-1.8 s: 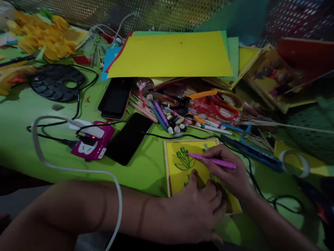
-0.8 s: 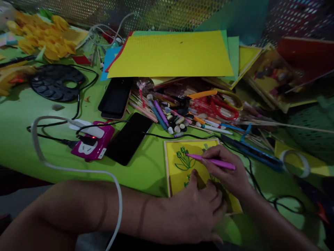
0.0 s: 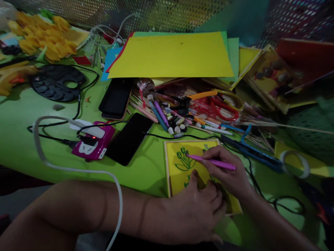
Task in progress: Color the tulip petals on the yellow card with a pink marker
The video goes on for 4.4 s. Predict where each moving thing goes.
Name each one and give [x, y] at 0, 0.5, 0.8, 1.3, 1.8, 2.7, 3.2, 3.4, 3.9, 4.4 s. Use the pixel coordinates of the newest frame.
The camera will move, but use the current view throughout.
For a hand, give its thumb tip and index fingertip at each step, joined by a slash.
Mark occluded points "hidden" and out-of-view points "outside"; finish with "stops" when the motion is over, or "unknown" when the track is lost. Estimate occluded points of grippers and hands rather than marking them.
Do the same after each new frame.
pink marker: [211, 162] [214, 150] [207, 147] [207, 149] [207, 149] [207, 150] stops
right hand: [203, 159]/[205, 160] [205, 148]/[208, 148] [197, 145]/[202, 147] [198, 146]/[203, 148] [196, 147]/[201, 149] [196, 147]/[202, 150] [196, 150]/[202, 152] stops

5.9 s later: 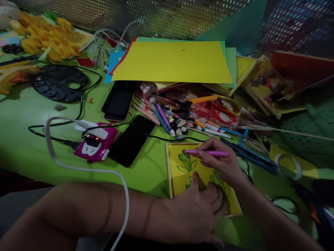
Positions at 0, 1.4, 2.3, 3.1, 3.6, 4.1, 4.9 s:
pink marker: [206, 153] [205, 152] [206, 155] [205, 153] [208, 155] [207, 155] [216, 159]
right hand: [197, 151]/[202, 153] [196, 150]/[200, 152] [196, 152]/[201, 154] [196, 152]/[201, 154] [198, 152]/[204, 154] [197, 152]/[203, 155] [207, 156]/[211, 157]

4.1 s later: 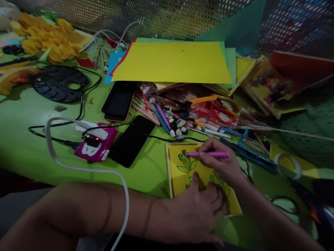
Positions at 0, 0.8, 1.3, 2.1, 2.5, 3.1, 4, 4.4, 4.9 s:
pink marker: [207, 155] [216, 159] [215, 160] [213, 161] [213, 161] [215, 165] [214, 161] [214, 163] [214, 166]
right hand: [197, 152]/[203, 155] [207, 156]/[211, 158] [204, 157]/[208, 158] [203, 157]/[208, 160] [205, 158]/[209, 161] [204, 162]/[208, 164] [205, 158]/[209, 161] [204, 160]/[208, 162] [204, 164]/[209, 166]

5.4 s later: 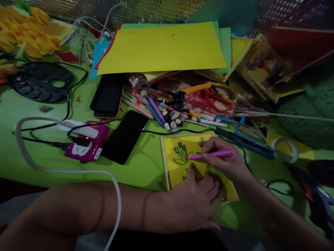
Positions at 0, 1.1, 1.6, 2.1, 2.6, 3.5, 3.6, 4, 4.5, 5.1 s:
pink marker: [210, 155] [211, 151] [210, 149] [205, 149] [204, 149] [205, 149] [204, 149] [206, 150] stops
right hand: [201, 154]/[205, 156] [201, 148]/[205, 150] [200, 147]/[204, 148] [195, 147]/[199, 149] [194, 147]/[199, 149] [195, 147]/[199, 149] [195, 146]/[199, 148] [196, 149]/[201, 151] stops

